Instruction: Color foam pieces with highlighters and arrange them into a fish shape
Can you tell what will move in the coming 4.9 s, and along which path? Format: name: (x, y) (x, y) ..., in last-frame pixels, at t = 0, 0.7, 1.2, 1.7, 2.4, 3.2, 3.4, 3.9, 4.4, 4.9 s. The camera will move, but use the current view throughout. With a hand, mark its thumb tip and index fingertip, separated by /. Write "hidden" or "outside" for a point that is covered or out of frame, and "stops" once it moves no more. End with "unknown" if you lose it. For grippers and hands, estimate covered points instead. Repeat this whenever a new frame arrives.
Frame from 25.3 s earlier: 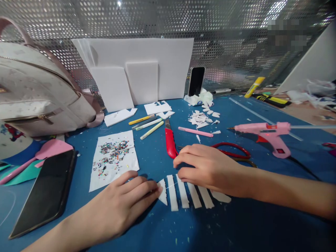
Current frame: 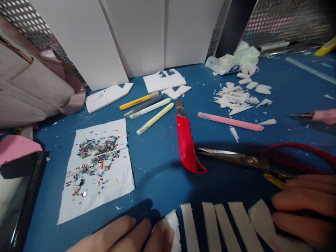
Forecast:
white foam fish tail piece: hidden hidden outside hidden hidden outside outside outside (283, 251) outside
white foam strip: (212, 228) (212, 228) (212, 228) (210, 235) (212, 249) outside stops
white foam strip: (227, 230) (227, 230) (227, 230) (227, 240) outside (236, 251) stops

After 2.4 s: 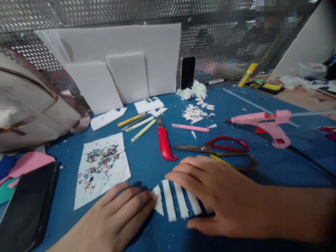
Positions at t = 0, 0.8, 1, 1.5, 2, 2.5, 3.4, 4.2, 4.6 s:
left hand: (135, 217)/(158, 202) (136, 216)/(159, 200) (139, 221)/(160, 201) (138, 218)/(159, 201) (142, 230)/(158, 202) (136, 216)/(159, 202) (140, 223)/(159, 201) (138, 221)/(158, 201) (141, 225)/(159, 201)
right hand: (186, 225)/(167, 180) (208, 207)/(185, 171) (207, 210)/(184, 171) (227, 197)/(202, 171) (221, 204)/(211, 177) (219, 206)/(205, 179) (214, 199)/(210, 207) (220, 181)/(217, 186) (225, 183)/(225, 190)

